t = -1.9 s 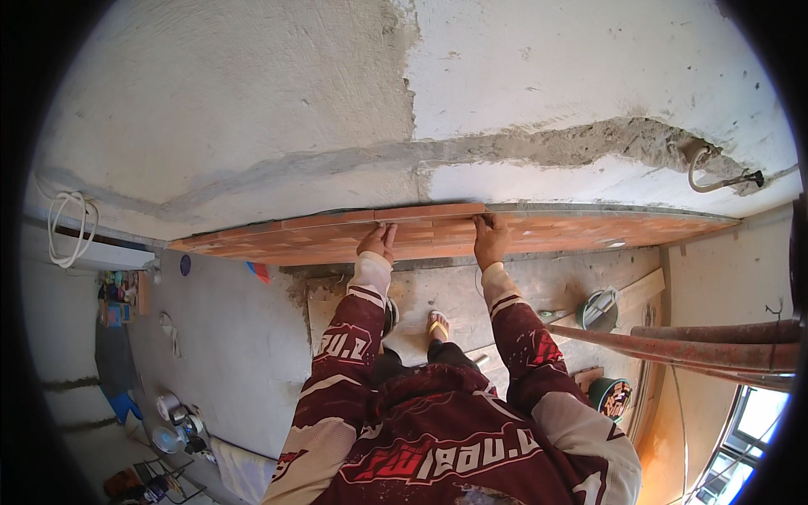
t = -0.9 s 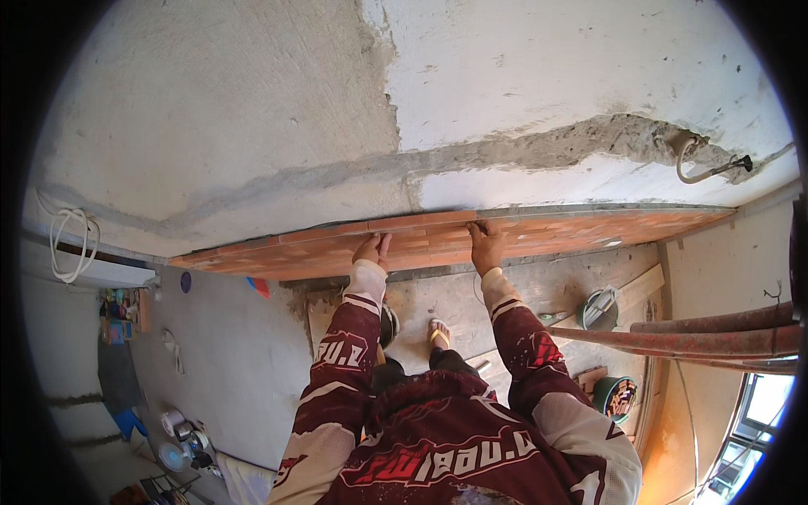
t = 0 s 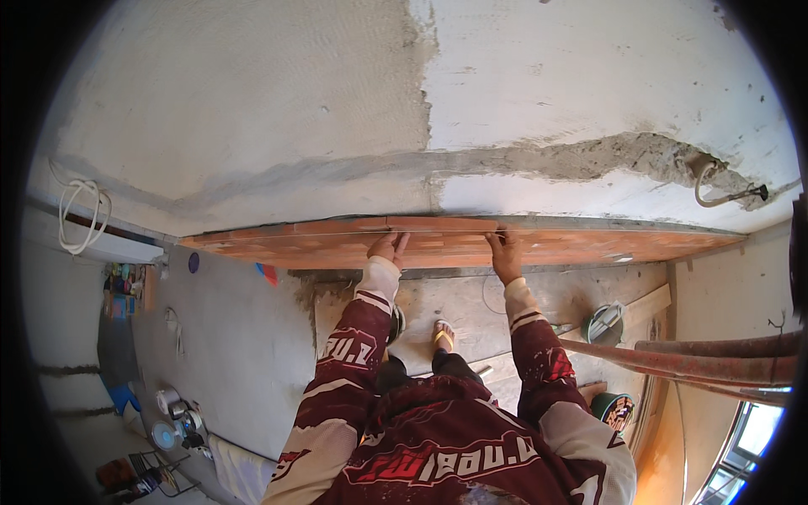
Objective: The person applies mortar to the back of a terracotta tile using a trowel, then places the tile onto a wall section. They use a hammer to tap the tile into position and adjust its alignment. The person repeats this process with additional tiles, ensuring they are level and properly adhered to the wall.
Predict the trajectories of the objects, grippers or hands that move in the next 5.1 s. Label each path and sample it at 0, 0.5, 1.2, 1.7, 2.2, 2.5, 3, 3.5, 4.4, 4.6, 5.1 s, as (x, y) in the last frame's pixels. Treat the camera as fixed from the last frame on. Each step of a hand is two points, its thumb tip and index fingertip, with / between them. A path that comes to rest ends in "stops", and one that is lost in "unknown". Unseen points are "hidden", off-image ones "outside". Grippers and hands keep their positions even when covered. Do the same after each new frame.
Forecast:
long terracotta tile: (443, 226) (461, 256) (395, 382) (355, 400) (372, 408) (369, 401) (370, 392) (368, 390) (360, 356) stops
wooden-handled trowel: hidden hidden (350, 333) (383, 342) (381, 332) (372, 322) (377, 328) (375, 338) (380, 339) stops
left hand: (393, 231)/(394, 227) (404, 244)/(413, 255) (378, 406)/(391, 403) (358, 418)/(358, 415) (372, 423)/(374, 422) (369, 418)/(372, 417) (369, 409)/(372, 406) (366, 406)/(370, 403) (359, 370)/(360, 371) (363, 368)/(363, 368) (362, 364)/(362, 364)
right hand: (489, 232)/(489, 227) (514, 257)/(509, 259) (410, 350)/(405, 346) (390, 358)/(400, 349) (400, 337)/(402, 333) (386, 323)/(390, 323) (393, 336)/(395, 334) (395, 344)/(394, 343) (407, 351)/(412, 350) (409, 352)/(412, 352) (409, 362)/(412, 361)

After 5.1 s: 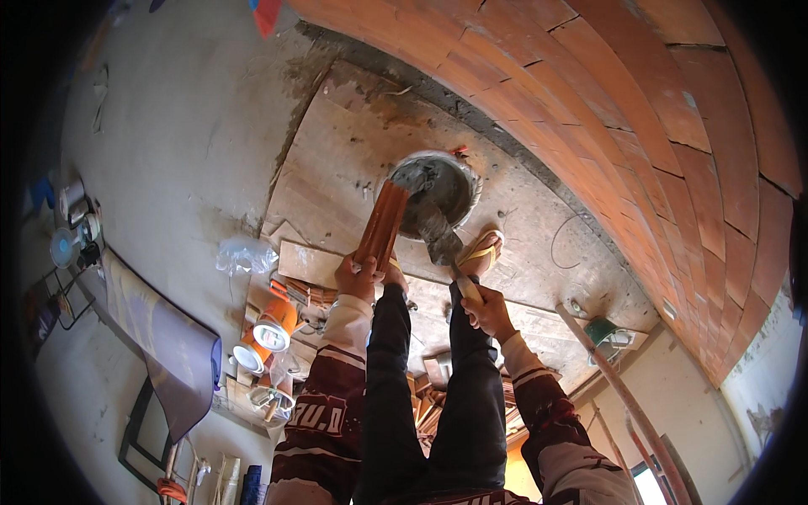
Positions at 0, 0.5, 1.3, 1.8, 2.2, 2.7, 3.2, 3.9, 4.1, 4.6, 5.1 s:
long terracotta tile: (380, 231) (402, 229) (380, 217) (357, 244) (347, 258) (346, 256) (349, 246) (371, 223) (390, 215) (367, 209) (348, 258)
wooden-handled trowel: (451, 259) (440, 258) (437, 301) (451, 203) (435, 211) (426, 217) (427, 225) (447, 229) (428, 235) (440, 272) (450, 213)
left hand: (372, 257)/(367, 252) (384, 271)/(381, 259) (366, 254)/(365, 244) (342, 291)/(335, 278) (336, 306)/(332, 287) (336, 301)/(330, 284) (335, 293)/(332, 275) (356, 275)/(352, 261) (377, 270)/(370, 253) (351, 268)/(347, 251) (333, 314)/(329, 287)
right hand: (464, 301)/(463, 296) (440, 303)/(452, 283) (448, 329)/(455, 312) (450, 216)/(458, 215) (440, 229)/(447, 229) (437, 232)/(440, 232) (441, 239)/(445, 235) (443, 276)/(452, 250) (423, 272)/(436, 249) (431, 314)/(446, 295) (448, 227)/(456, 226)

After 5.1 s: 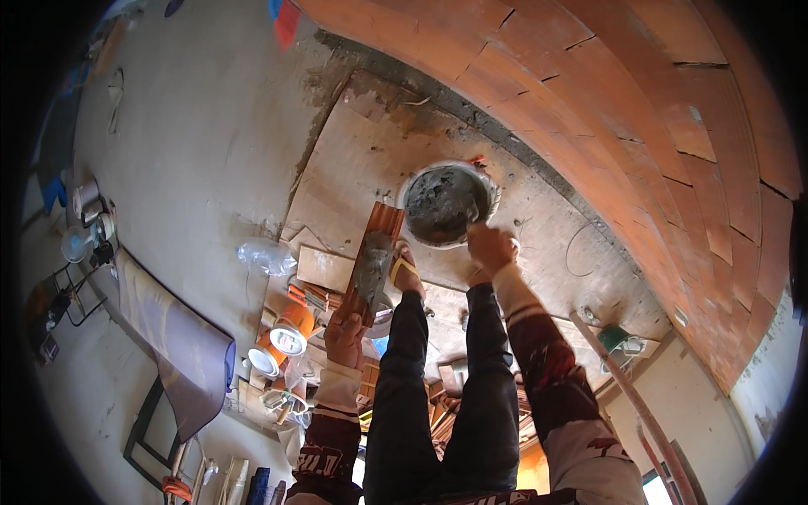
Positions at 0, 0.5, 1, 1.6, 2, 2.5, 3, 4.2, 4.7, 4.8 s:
long terracotta tile: (372, 263) (365, 274) (374, 251) (424, 204) (421, 218) (407, 230) (414, 225) (407, 237) (538, 334) (587, 343)
wooden-handled trowel: (471, 221) (448, 236) (461, 253) (464, 250) (465, 289) (481, 257) (446, 278) (470, 217) (465, 238) (465, 238)
left hand: (358, 317)/(352, 291) (349, 322)/(349, 297) (358, 297)/(357, 275) (405, 254)/(398, 235) (403, 259)/(399, 243) (382, 281)/(384, 259) (395, 273)/(394, 254) (360, 287)/(364, 265) (462, 356)/(470, 319) (523, 345)/(526, 312)
right hand: (468, 235)/(476, 234) (450, 253)/(456, 251) (475, 289)/(480, 282) (463, 301)/(475, 277) (477, 333)/(481, 310) (484, 315)/(490, 290) (446, 318)/(457, 297) (461, 230)/(468, 216) (609, 330)/(595, 312) (646, 354)/(637, 334)

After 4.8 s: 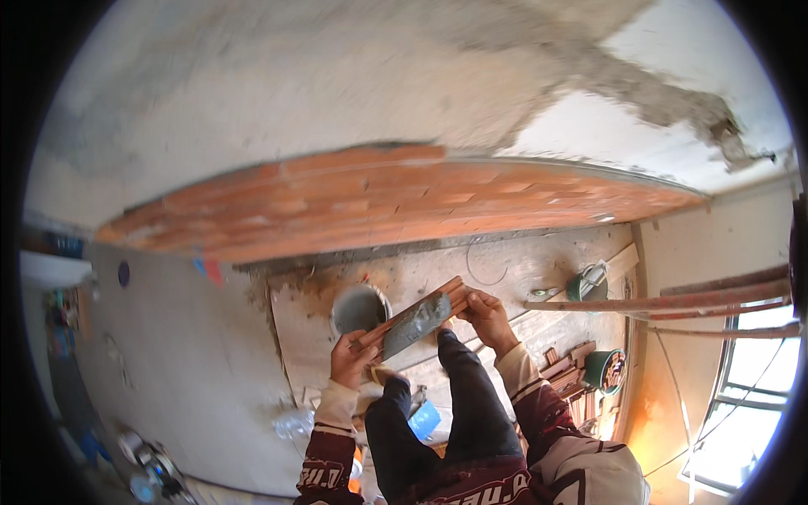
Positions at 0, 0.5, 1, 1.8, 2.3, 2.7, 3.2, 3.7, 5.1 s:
long terracotta tile: (414, 323) (492, 214) (482, 190) (491, 182) (490, 170) (487, 168) stops
left hand: (372, 348)/(367, 334) (433, 221)/(426, 207) (423, 192)/(416, 182) (421, 172)/(423, 163) (430, 188)/(432, 172) (426, 183)/(428, 171) (421, 173)/(425, 162) (419, 168)/(421, 165) (416, 170)/(425, 155)
right hand: (473, 294)/(459, 291) (551, 214)/(540, 205) (544, 193)/(531, 187) (545, 186)/(531, 189) (543, 174)/(527, 179) (541, 165)/(525, 170) (542, 156)/(530, 173) (535, 169)/(527, 175) (537, 175)/(534, 174)

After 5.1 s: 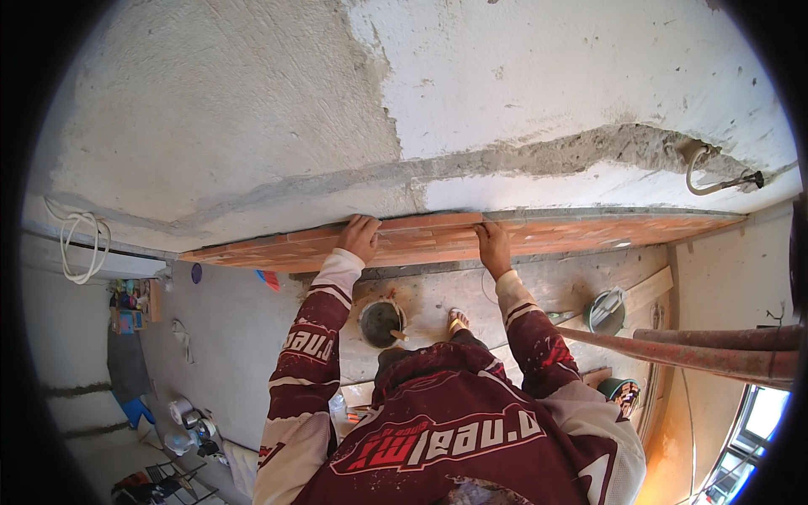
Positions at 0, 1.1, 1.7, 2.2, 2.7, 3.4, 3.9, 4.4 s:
left hand: (372, 233)/(377, 223) (372, 230)/(378, 225) (375, 231)/(379, 225) (392, 243)/(392, 240) (388, 238)/(389, 235) stops

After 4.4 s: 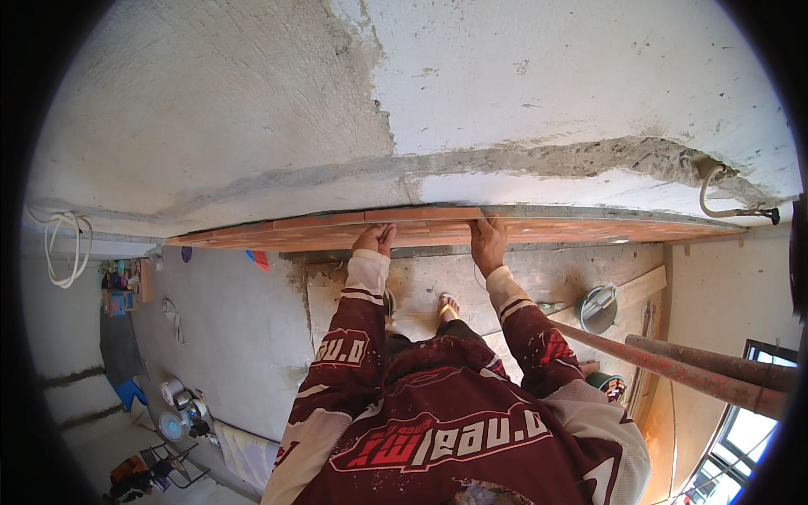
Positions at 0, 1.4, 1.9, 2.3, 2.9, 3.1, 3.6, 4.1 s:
left hand: (378, 224)/(381, 221) (377, 225)/(378, 222) (374, 222)/(378, 221) (378, 209)/(381, 216) stops

